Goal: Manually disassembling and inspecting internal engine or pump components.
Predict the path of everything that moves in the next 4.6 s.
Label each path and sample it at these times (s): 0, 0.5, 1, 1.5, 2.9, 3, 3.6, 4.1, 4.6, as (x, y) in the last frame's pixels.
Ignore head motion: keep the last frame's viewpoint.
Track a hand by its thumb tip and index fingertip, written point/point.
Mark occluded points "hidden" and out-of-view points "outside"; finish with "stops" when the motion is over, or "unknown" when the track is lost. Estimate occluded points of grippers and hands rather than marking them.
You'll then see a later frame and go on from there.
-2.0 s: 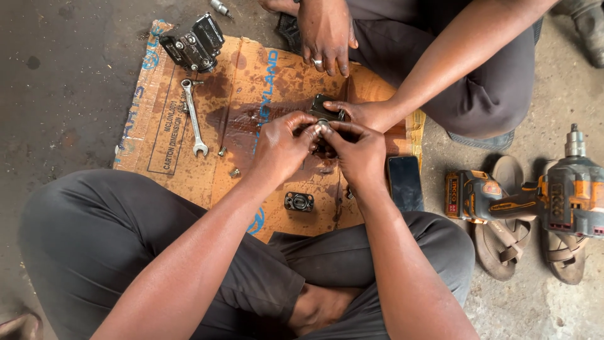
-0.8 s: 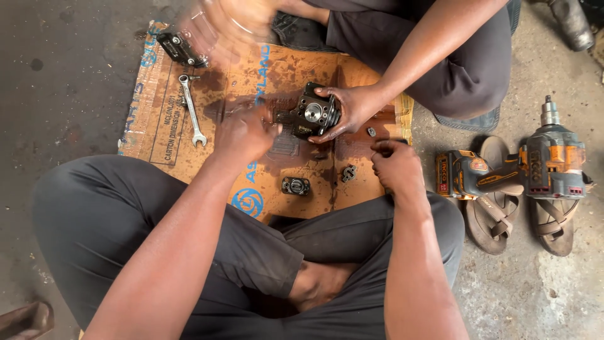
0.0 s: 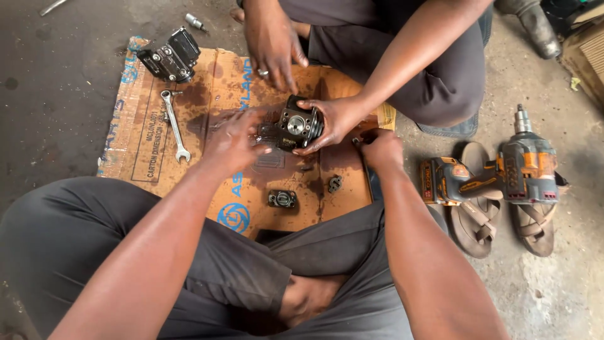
black metal cover plate with bolt holes: (281, 198) (281, 198) (281, 198) (281, 198) (282, 203) (282, 203) (296, 203) (300, 197) (296, 178)
small round metal disc: (358, 141) (337, 129) (312, 116) (295, 122) stops
left hand: (265, 153)/(259, 115) (290, 144)/(293, 108) (295, 137)/(294, 113) (296, 129)/(291, 108) (231, 119)/(226, 108) (234, 128)/(235, 122) (284, 220)/(291, 179) (287, 215)/(294, 173) (290, 189)/(292, 167)
right hand: (362, 145)/(368, 138) (362, 143)/(369, 138) (317, 125)/(320, 114) (291, 128)/(296, 116) (292, 220)/(286, 189) (293, 218)/(287, 192) (297, 222)/(307, 186) (299, 215)/(311, 181) (298, 193)/(305, 170)

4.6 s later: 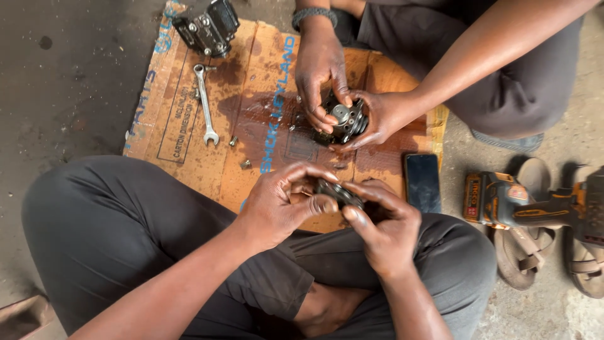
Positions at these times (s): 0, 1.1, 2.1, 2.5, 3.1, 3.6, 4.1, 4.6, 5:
black metal cover plate with bolt holes: (340, 195) (329, 151) (339, 112) (340, 115) (347, 124) (347, 126) (346, 131) (351, 140) (353, 139)
left hand: (335, 213)/(339, 183) (322, 158)/(323, 130) (330, 104)/(325, 96) (328, 109)/(325, 102) (329, 133)/(343, 107) (331, 135)/(345, 111) (333, 146)/(346, 119) (337, 145)/(340, 120) (341, 139)/(339, 115)
right hand: (342, 214)/(352, 186) (345, 165)/(352, 147) (357, 117)/(356, 108) (358, 117)/(356, 108) (385, 120)/(382, 117) (393, 141)/(398, 130) (370, 142)/(371, 133) (371, 143)/(375, 132) (362, 137)/(373, 124)

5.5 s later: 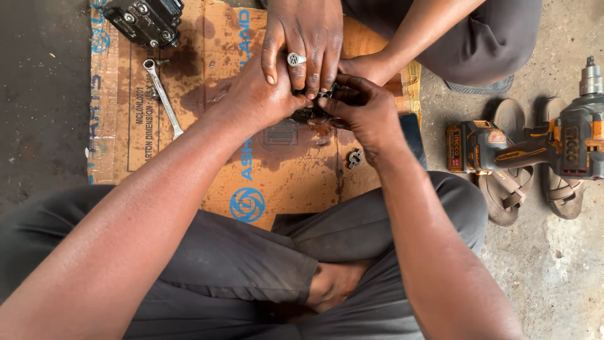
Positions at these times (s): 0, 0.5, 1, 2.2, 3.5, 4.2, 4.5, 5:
black metal cover plate with bolt holes: (319, 99) (324, 89) (325, 68) (322, 74) (311, 74) (310, 74) (312, 69) (319, 65)
left hand: (308, 99)/(307, 72) (313, 91)/(303, 52) (315, 78)/(300, 51) (318, 81)/(308, 51) (311, 88)/(316, 59) (309, 79)/(311, 58) (314, 79)/(310, 50) (310, 74)/(312, 52)
right hand: (321, 102)/(333, 80) (319, 95)/(343, 52) (319, 88)/(337, 51) (334, 74)/(340, 64) (327, 84)/(325, 69) (325, 81)/(326, 67) (327, 81)/(325, 68) (323, 89)/(334, 54)

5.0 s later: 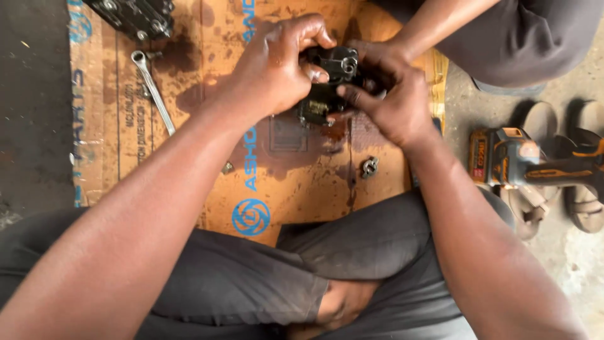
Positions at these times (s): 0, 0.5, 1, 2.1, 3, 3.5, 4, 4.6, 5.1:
black metal cover plate with bolt holes: (334, 62) (331, 61) (331, 44) (314, 34) (317, 30) (341, 67) (340, 70) stops
small round metal disc: hidden hidden (325, 70) (325, 64) (349, 45) (354, 71) (343, 79) (340, 70) (335, 71)
left hand: (322, 72)/(326, 46) (323, 73)/(332, 48) (320, 57)/(327, 30) (300, 33)/(308, 24) (304, 31)/(314, 23) (323, 64)/(336, 63) (323, 72)/(335, 64) (320, 67)/(333, 64) (317, 67)/(332, 65)
right hand: (339, 92)/(352, 50) (335, 94)/(351, 58) (330, 96)/(353, 51) (323, 81)/(338, 58) (353, 59)/(358, 45) (369, 76)/(367, 61) (349, 81)/(353, 67) (370, 64)/(376, 63) (348, 78)/(352, 62)

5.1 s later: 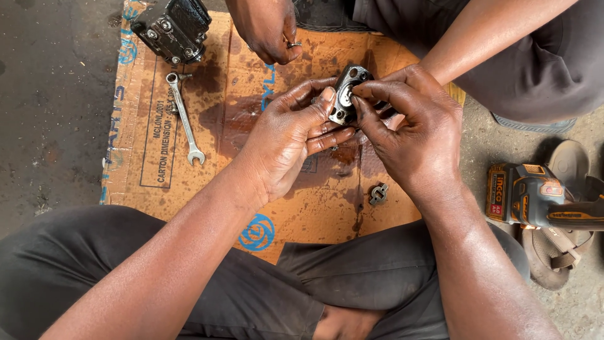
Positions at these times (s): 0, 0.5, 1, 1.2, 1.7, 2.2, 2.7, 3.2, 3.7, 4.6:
black metal cover plate with bolt holes: (349, 95) (349, 97) (319, 70) (319, 72) (335, 69) (340, 83) (341, 95) (343, 96) (338, 98) (346, 102)
small round metal disc: (347, 95) (347, 99) (318, 71) (317, 74) hidden hidden hidden hidden hidden hidden
left hand: (329, 91)/(345, 90) (332, 93)/(344, 90) (305, 68)/(314, 53) (307, 72)/(316, 54) (326, 75)/(339, 56) (333, 95)/(348, 67) (332, 100)/(352, 74) (331, 104)/(350, 80) (330, 108)/(346, 83) (336, 106)/(343, 83)
right hand: (360, 103)/(364, 88) (365, 94)/(371, 85) (372, 92)/(374, 81) (339, 112)/(354, 76) (334, 108)/(363, 62) (335, 106)/(369, 61) (335, 118)/(363, 62) (339, 121)/(364, 66) (347, 113)/(355, 96) (407, 85)/(409, 71)

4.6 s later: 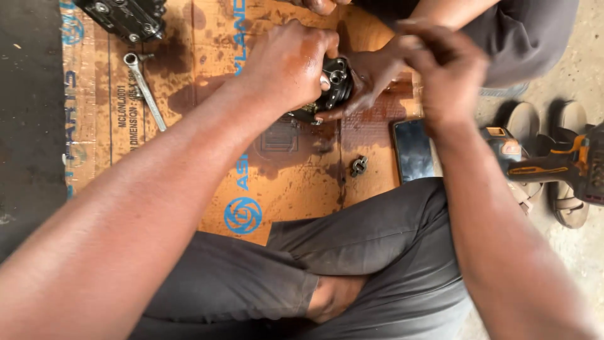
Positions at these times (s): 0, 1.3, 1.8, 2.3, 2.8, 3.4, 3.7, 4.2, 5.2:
black metal cover plate with bolt holes: (333, 72) hidden hidden hidden (339, 56) (339, 54) (337, 55) (339, 55) (346, 54)
orange and grey cordless impact wrench: (547, 167) (547, 167) (547, 167) (547, 167) (547, 167) (547, 167) (547, 167) (547, 167) (568, 151)
left hand: (323, 77)/(329, 52) (321, 61)/(308, 53) (322, 67)/(304, 57) (310, 74)/(301, 58) (338, 70)/(341, 36) (333, 69)/(339, 40) (334, 68)/(338, 38) (333, 69)/(338, 39) (338, 72)/(345, 41)
right hand: (395, 50)/(397, 35) (230, 165)/(222, 158) (389, 89)/(391, 71) (369, 44)/(370, 30) (365, 49)/(365, 35) (364, 36)/(367, 26) (355, 40)/(364, 28) (363, 38)/(370, 25) outside

